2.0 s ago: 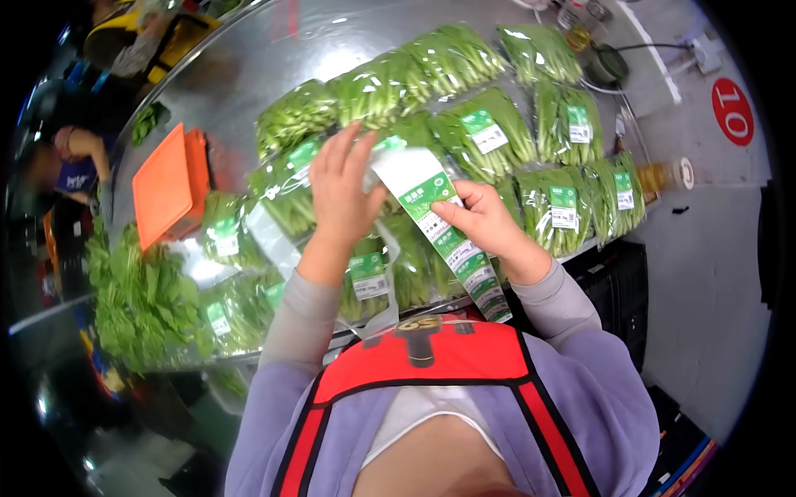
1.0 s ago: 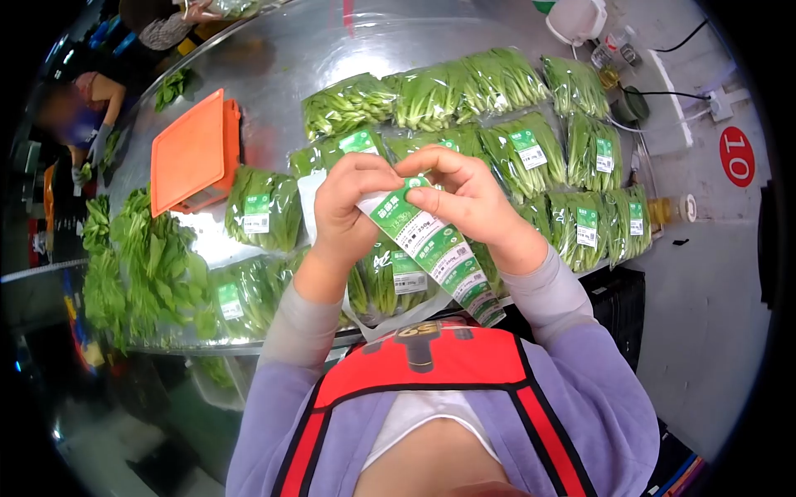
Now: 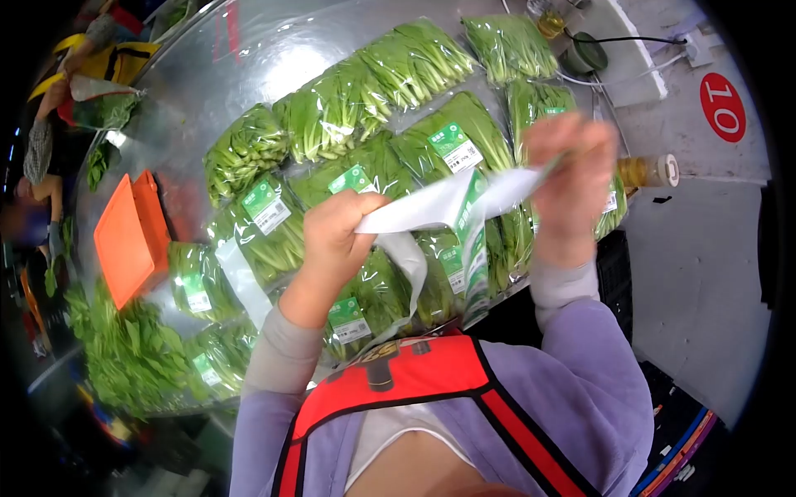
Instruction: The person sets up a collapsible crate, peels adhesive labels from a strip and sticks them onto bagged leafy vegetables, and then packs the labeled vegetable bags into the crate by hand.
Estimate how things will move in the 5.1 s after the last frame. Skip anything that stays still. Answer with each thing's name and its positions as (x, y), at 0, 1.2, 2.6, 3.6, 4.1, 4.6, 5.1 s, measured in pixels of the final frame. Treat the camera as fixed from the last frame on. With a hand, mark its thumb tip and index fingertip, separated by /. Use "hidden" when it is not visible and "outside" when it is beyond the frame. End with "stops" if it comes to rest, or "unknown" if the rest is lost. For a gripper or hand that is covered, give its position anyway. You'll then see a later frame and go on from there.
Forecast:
strip of green and white labels: (448, 209) (357, 236) (374, 254) (376, 203) (349, 276) (306, 312) (294, 326)
green and white adhesive label: (522, 184) (515, 37) stops
green and white adhesive label: hidden (359, 238) (360, 237) (416, 56) stops
green and white adhesive label: hidden (400, 275) (390, 264) (384, 206) (339, 262) (288, 297) (276, 314)
green and white adhesive label: hidden hidden hidden (413, 236) (376, 299) (326, 329) (314, 339)
left hand: (380, 215)/(381, 203) (292, 189)/(300, 170) (354, 212)/(342, 208) (319, 179)/(312, 178) (319, 232)/(310, 221) (292, 284)/(273, 269) (272, 290)/(260, 287)
right hand: (575, 157)/(571, 141) (392, 223)/(374, 207) (370, 214)/(363, 201) (386, 121)/(388, 109) (345, 242)/(346, 241) (301, 284)/(301, 272) (283, 300)/(271, 290)

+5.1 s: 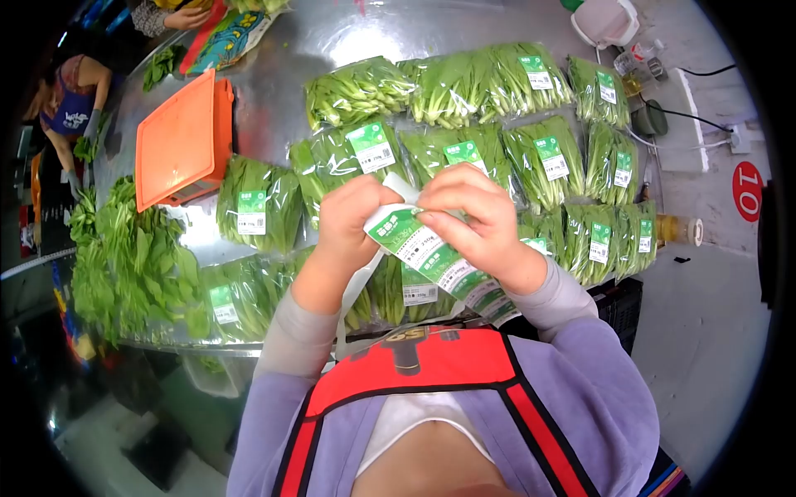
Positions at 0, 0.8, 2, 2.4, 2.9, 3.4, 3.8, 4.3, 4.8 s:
strip of green and white labels: (429, 252) (424, 210) (419, 233) (382, 205) (368, 241) (363, 226) (385, 201) (410, 171) (417, 174)
green and white adhesive label: (407, 236) (498, 135) (455, 72) stops
green and white adhesive label: (448, 270) (437, 223) (440, 253) (380, 201) (346, 222) (344, 211) (426, 14) (363, 64) (346, 77)
left hand: (409, 212)/(399, 204) (382, 197)/(375, 193) (383, 212)/(375, 207) (317, 167)/(311, 154) (356, 202)/(346, 187) (350, 191)/(332, 183) (362, 176)/(346, 154) (371, 157)/(362, 124) unknown
right hand: (431, 220)/(429, 204) (530, 104)/(529, 98) (460, 52)/(467, 39) (380, 203)/(376, 201) (355, 202)/(357, 174) (354, 194)/(352, 181) (442, 3)/outside (367, 59)/(366, 48) (347, 73)/(348, 59)

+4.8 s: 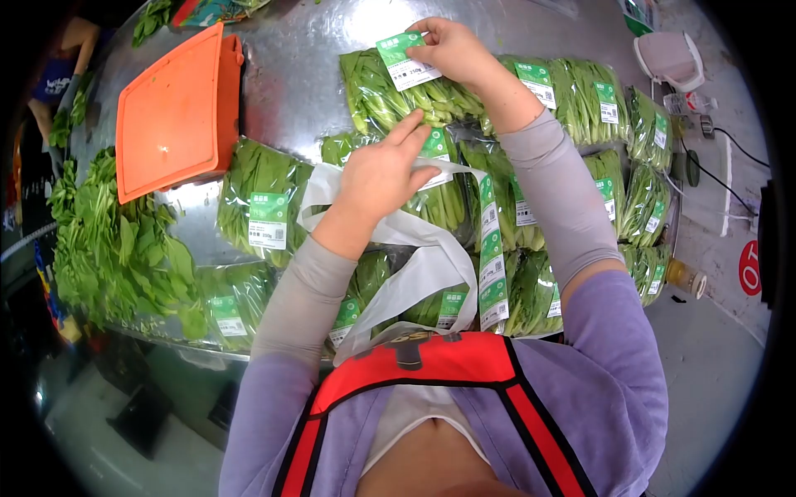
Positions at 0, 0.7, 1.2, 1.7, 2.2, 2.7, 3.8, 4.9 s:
strip of green and white labels: (480, 205) (486, 211) (543, 182) (514, 165) (313, 245) (242, 294) (197, 234) (161, 239)
green and white adhesive label: (408, 60) (425, 66) stops
right hand: (408, 54)/(408, 34) (549, 65)/(554, 55) (552, 69)/(551, 58) (561, 157)/(528, 150) (461, 352)/(444, 337) (340, 326)/(338, 314) (230, 253)/(234, 241) (165, 309)/(160, 284)

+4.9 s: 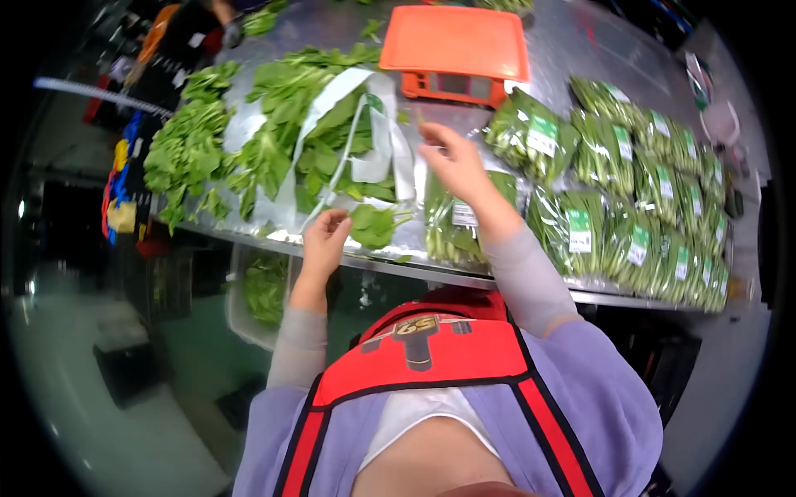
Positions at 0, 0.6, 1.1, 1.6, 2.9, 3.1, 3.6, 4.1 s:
bag of leafy greens: (463, 224) (471, 213) (483, 225) (467, 225) (523, 222) (525, 223) (545, 234) (527, 228)
bag of leafy greens: (567, 231) (567, 231) (563, 231) (553, 230) (520, 238) (524, 240) (542, 253) hidden
bag of leafy greens: (631, 246) (631, 246) (631, 246) (631, 246) (631, 246) (631, 246) (624, 235) (605, 241)
left hand: (350, 224)/(347, 214) (443, 206)/(414, 194) (463, 226)/(449, 213) (444, 228)/(442, 215) (478, 201)/(475, 198) (488, 200)/(492, 201) (518, 231)/(516, 224) (533, 244)/(522, 231)
right hand: (427, 150)/(430, 129) (597, 274)/(608, 263) (587, 258)/(592, 250) (582, 242)/(573, 236) (620, 288)/(616, 283) (644, 283)/(637, 281) (639, 254)/(634, 250) (651, 253)/(638, 236)

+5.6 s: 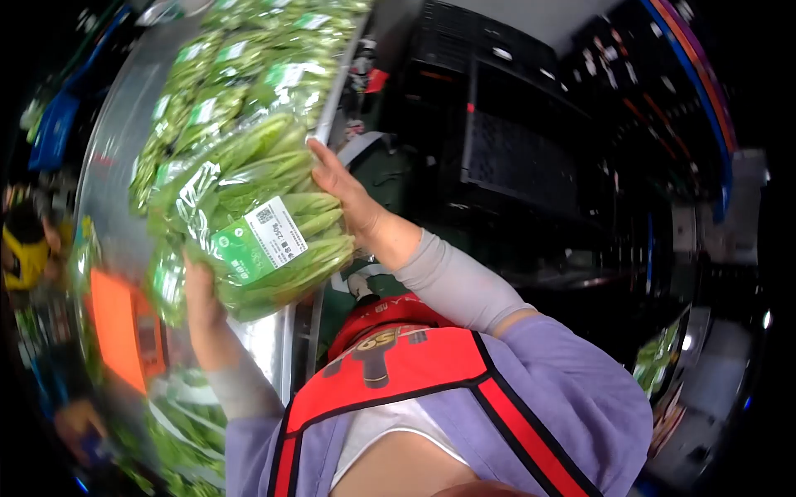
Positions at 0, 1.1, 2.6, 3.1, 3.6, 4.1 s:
bag of leafy greens: (255, 221) (577, 150) (558, 129) stops
bag of leafy greens: (286, 91) (286, 91) (286, 91) (286, 90) (277, 102) (171, 194)
left hand: (198, 262)/(204, 229) (566, 143)/(545, 140) (248, 135)/(247, 141) (276, 99)/(269, 102) (288, 111)/(283, 112) (174, 218)/(171, 216)
right hand: (323, 167)/(311, 147) (594, 155)/(602, 153) (365, 71)/(363, 65) (328, 69)/(331, 67) (320, 90)/(318, 89) (247, 159)/(247, 166)

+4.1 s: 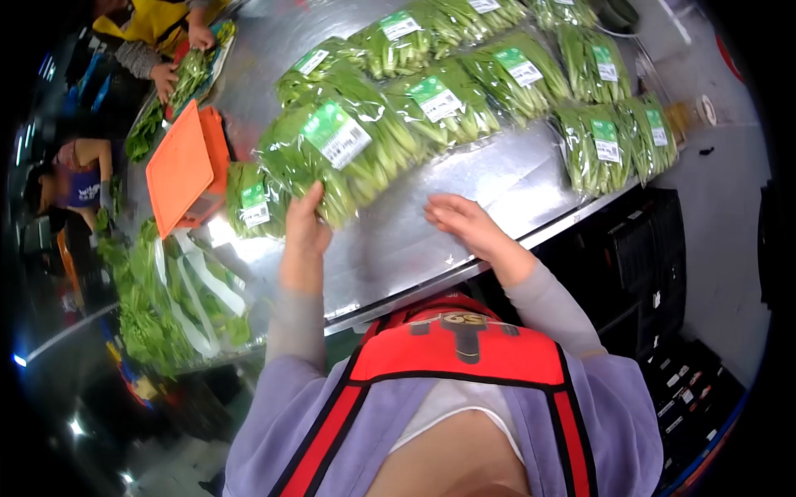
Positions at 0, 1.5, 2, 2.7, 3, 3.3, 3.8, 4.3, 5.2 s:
bag of leafy greens: (342, 147) (385, 187) (384, 192) (326, 237) (367, 193) (405, 196) (421, 189) (549, 274) (569, 436)
bag of leafy greens: (337, 142) (337, 142) (337, 142) (337, 142) hidden hidden hidden hidden (564, 381)
bag of leafy greens: (444, 106) (431, 102) (445, 109) (490, 149) (431, 213) (422, 220) (427, 218) (549, 319) (567, 446)
left hand: (325, 186)/(324, 168) (343, 214)/(342, 202) (348, 220)/(348, 204) (278, 271)/(301, 243) (307, 233)/(332, 211) (357, 225)/(341, 203) (377, 139)/(400, 153) (509, 208)/(517, 212) (575, 406)/(559, 414)
right hand: (439, 211)/(432, 202) (486, 115)/(469, 121) (474, 125)/(475, 119) (543, 182)/(542, 154) (435, 205)/(432, 186) (481, 231)/(464, 217) (467, 218)/(457, 203) (590, 316)/(590, 277) (574, 453)/(579, 441)

